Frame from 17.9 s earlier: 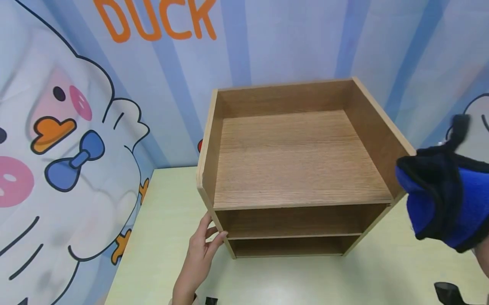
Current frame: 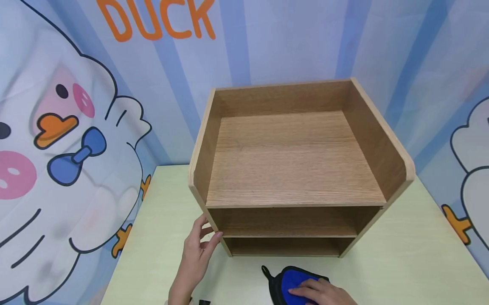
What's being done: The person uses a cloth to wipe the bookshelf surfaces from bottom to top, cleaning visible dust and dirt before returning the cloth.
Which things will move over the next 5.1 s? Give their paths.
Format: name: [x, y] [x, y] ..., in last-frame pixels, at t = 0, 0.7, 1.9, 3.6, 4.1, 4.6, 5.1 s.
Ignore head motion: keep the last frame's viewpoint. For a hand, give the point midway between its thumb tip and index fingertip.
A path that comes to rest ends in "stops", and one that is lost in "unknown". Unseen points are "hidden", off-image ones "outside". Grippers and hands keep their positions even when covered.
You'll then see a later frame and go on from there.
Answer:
blue cloth with black trim: [298, 286] [302, 288] [305, 289] [300, 293] [288, 286] [244, 283] [204, 270]
left hand: [220, 215] [227, 243] [299, 284] [315, 301] [289, 282] [247, 272] [209, 252]
right hand: [290, 287] [311, 269] [391, 197] [380, 159] stops

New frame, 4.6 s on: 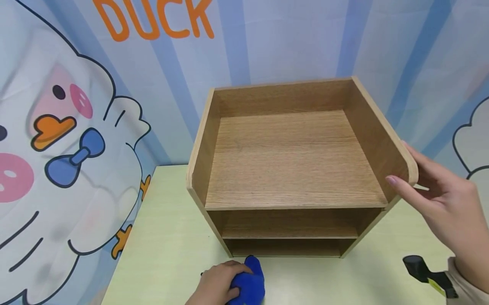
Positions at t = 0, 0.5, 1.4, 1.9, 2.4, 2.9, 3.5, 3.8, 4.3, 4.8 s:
blue cloth with black trim: [244, 284] [204, 271] [215, 260] [214, 255] [199, 233] [176, 202] [182, 212] [196, 225] [211, 238] [203, 228]
left hand: [247, 273] [209, 252] [216, 236] [217, 230] [202, 208] [180, 187] [189, 195] [203, 202] [213, 212] [208, 204]

